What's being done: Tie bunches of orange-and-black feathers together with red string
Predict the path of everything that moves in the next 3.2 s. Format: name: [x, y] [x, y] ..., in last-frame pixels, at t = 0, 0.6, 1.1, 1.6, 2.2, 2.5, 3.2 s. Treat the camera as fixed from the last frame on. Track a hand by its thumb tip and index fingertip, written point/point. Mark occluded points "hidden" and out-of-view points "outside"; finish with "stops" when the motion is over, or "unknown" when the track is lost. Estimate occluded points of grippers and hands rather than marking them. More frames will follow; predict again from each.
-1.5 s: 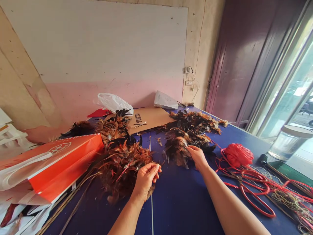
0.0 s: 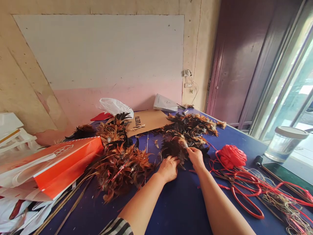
small brown-and-black feather bunch: [175, 148] [178, 144] [171, 152] [161, 150] [161, 154] [153, 163] [152, 160]
left hand: [176, 168]/[182, 163] [174, 159]/[180, 156] [169, 159]/[167, 156] [163, 167]/[167, 168] [154, 166]/[153, 170] [154, 167]/[153, 173] [158, 168]/[160, 167]
right hand: [187, 147]/[186, 150] [190, 142]/[190, 144] [178, 150]/[178, 152] [169, 154]/[171, 156] [168, 156]/[169, 157] [161, 164]/[162, 166] [160, 162]/[162, 164]

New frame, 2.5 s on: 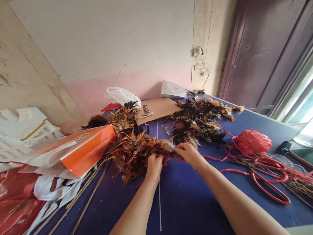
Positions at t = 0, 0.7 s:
left hand: [166, 152]/[166, 157] [171, 153]/[172, 152]

